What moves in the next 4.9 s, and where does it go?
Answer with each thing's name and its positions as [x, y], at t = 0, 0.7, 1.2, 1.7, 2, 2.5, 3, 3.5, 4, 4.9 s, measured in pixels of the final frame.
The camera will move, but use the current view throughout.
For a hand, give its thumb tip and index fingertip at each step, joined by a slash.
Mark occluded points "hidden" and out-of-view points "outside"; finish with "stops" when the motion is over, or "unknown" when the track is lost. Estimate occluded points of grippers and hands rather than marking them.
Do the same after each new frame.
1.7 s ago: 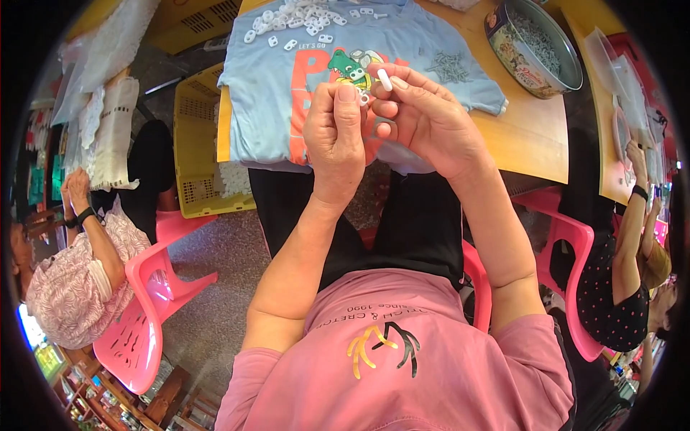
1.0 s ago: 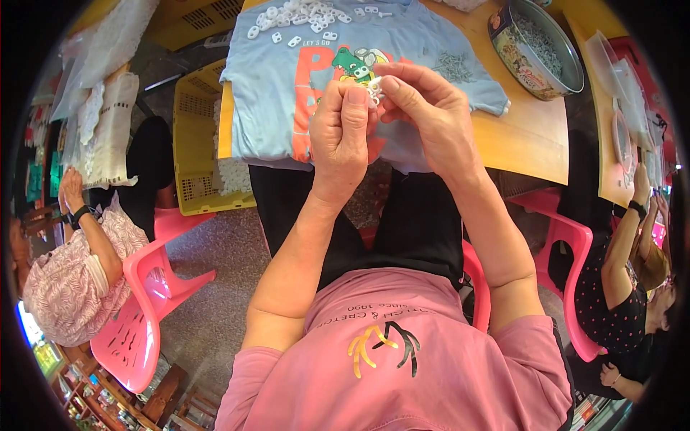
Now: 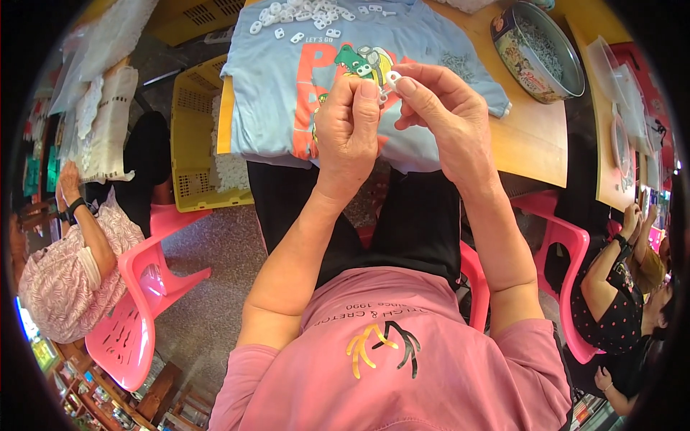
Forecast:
white plastic two-hole piece: [394, 79] [383, 81] [382, 80] [383, 83] [383, 100] [377, 106] [264, 37] hidden hidden hidden
white plastic piece with metal ring: [382, 96] [380, 94] [375, 87] [378, 90] [381, 108] [376, 109] [265, 41] hidden hidden hidden
white plastic two-hole piece: hidden hidden hidden hidden hidden hidden hidden hidden [317, 16] [402, 85]
left hand: [368, 84]/[374, 106] [371, 84]/[375, 99] [376, 92]/[381, 97] [383, 101]/[376, 101] [392, 106]/[381, 55] [388, 123]/[390, 79] [400, 111]/[386, 62] [410, 111]/[418, 91] [404, 107]/[414, 91] [390, 99]/[401, 89]
right hand: [405, 83]/[395, 69] [390, 89]/[385, 77] [394, 83]/[382, 75] [401, 85]/[387, 77] [403, 93]/[387, 93] [399, 105]/[388, 108] [283, 21]/[274, 25] [283, 30]/[281, 22] [320, 16]/[322, 17] [415, 86]/[411, 78]

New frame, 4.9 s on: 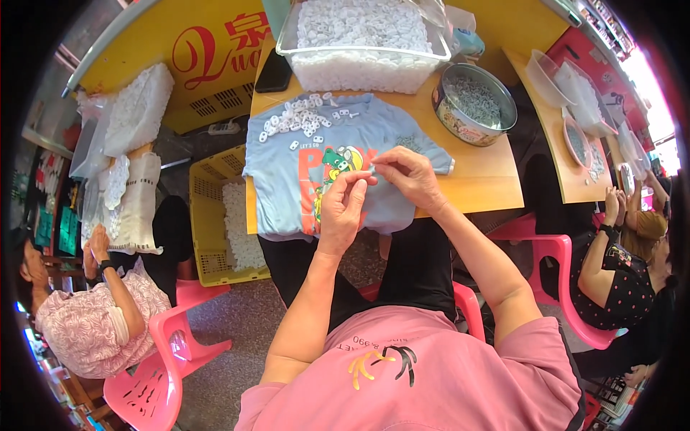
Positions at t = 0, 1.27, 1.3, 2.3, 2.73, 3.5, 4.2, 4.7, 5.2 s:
white plastic two-hole piece: [372, 169] [370, 164] [373, 163] [369, 158] [373, 161] [377, 159] [364, 177] [403, 211] [415, 222]
left hand: [363, 183]/[370, 174] [181, 417]/[118, 345] [181, 419]/[115, 349] unknown
right hand: [381, 167]/[377, 162] [379, 168]/[379, 161] [380, 166]/[379, 160] [376, 165]/[371, 155] [380, 167]/[376, 158] [385, 165]/[382, 158] [374, 181]/[369, 173] [436, 175]/[440, 167] [450, 170]/[453, 163]

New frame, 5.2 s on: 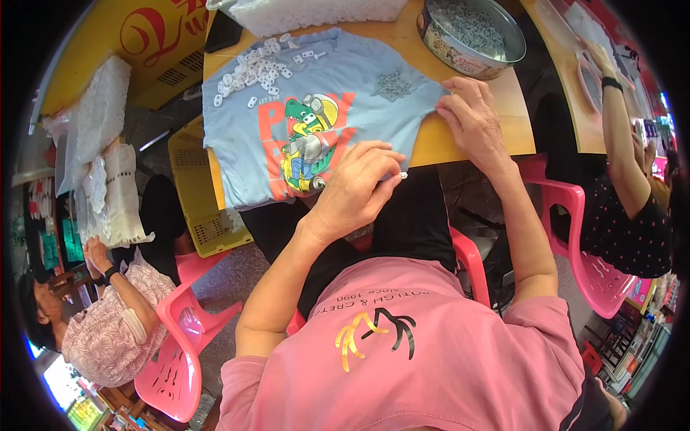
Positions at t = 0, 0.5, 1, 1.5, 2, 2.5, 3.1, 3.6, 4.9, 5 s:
white plastic two-hole piece: [403, 175] [332, 128] [322, 126] [323, 127] [320, 125] [324, 126] [325, 127] [322, 120] stops
small metal ring: hidden hidden hidden hidden hidden hidden [366, 62] [327, 121] hidden hidden
left hand: [394, 179]/[392, 174] [329, 136]/[327, 133] [317, 133]/[315, 126] [319, 134]/[315, 128] [316, 134]/[318, 119] [320, 133]/[321, 120] [321, 133]/[321, 120] [319, 127]/[318, 121] stops
right hand: [444, 108]/[448, 101] [388, 82]/[389, 76] [380, 66]/[369, 59] [386, 71]/[373, 66] [386, 69]/[379, 61] [374, 82]/[372, 75] [373, 63]/[372, 56] [332, 110]/[329, 109] [326, 114]/[327, 119] [325, 114]/[327, 119]

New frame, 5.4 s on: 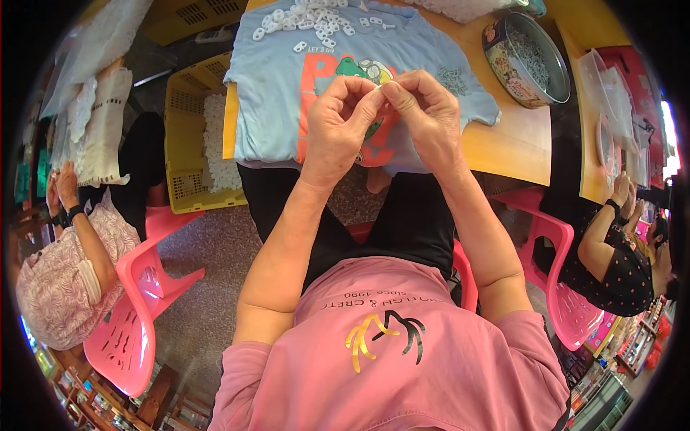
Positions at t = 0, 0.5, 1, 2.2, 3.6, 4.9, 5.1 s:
white plastic two-hole piece: [382, 87] [382, 93] [391, 99] hidden hidden hidden hidden
left hand: [379, 93]/[378, 92] [381, 96]/[378, 96] [384, 96]/[388, 102] [379, 98]/[380, 107] [382, 100]/[380, 111] [382, 95]/[383, 106] [374, 89]/[378, 101]
right hand: [387, 88]/[385, 90] [408, 91]/[401, 87] [403, 97]/[404, 97] [392, 103]/[396, 106] [395, 107]/[403, 115] [399, 94]/[404, 101] [367, 39]/[370, 37]

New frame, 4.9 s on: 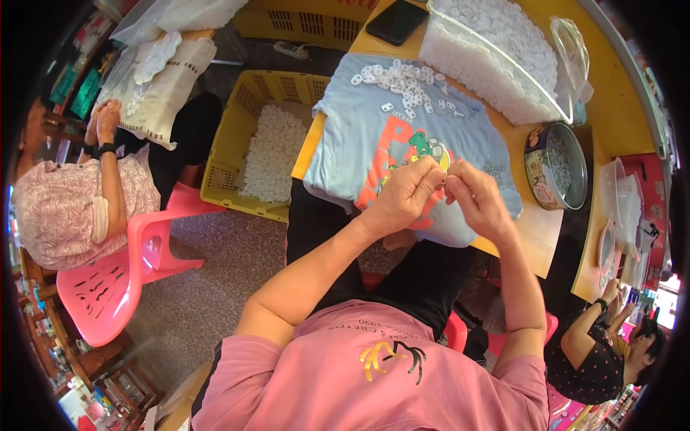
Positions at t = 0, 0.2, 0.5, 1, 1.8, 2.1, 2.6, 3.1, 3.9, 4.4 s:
white plastic two-hole piece: hidden hidden hidden [407, 73] [448, 162] [446, 163] [446, 163] [436, 162] [432, 157] [424, 161]
left hand: [440, 174]/[437, 182] [437, 167]/[434, 177] [443, 172]/[439, 181] [441, 169]/[437, 179] [430, 163]/[429, 176] [430, 163]/[427, 179] [429, 163]/[428, 177] [427, 161]/[427, 173] [420, 161]/[425, 174] [423, 169]/[434, 140]
right hand: [453, 177]/[454, 183] [445, 124]/[447, 123] [367, 78]/[359, 75] [414, 78]/[405, 66] [460, 167]/[449, 155] [456, 170]/[448, 155] [452, 170]/[449, 154] [441, 169]/[442, 153] [442, 162]/[435, 149] [437, 165]/[422, 153]

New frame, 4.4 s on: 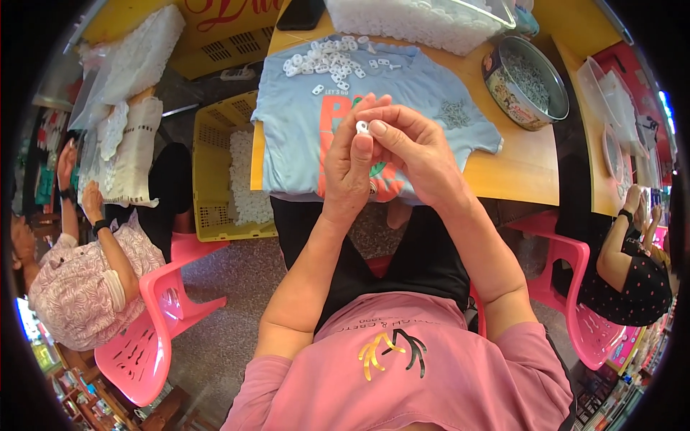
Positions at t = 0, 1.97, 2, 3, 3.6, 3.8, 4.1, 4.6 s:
white plastic two-hole piece: hidden [374, 86] [378, 92] [379, 122] [386, 135] stops
left hand: [360, 134]/[369, 101] [379, 131]/[379, 121] [378, 130]/[378, 121] [377, 135]/[372, 118] [380, 140]/[381, 133] [385, 144]/[385, 136] unknown
right hand: [377, 125]/[360, 120] [377, 83]/[367, 82] [384, 87]/[372, 86] [389, 130]/[385, 111] [453, 135]/[454, 124] [451, 134]/[447, 120] [447, 144]/[443, 132] [445, 123]/[445, 116]

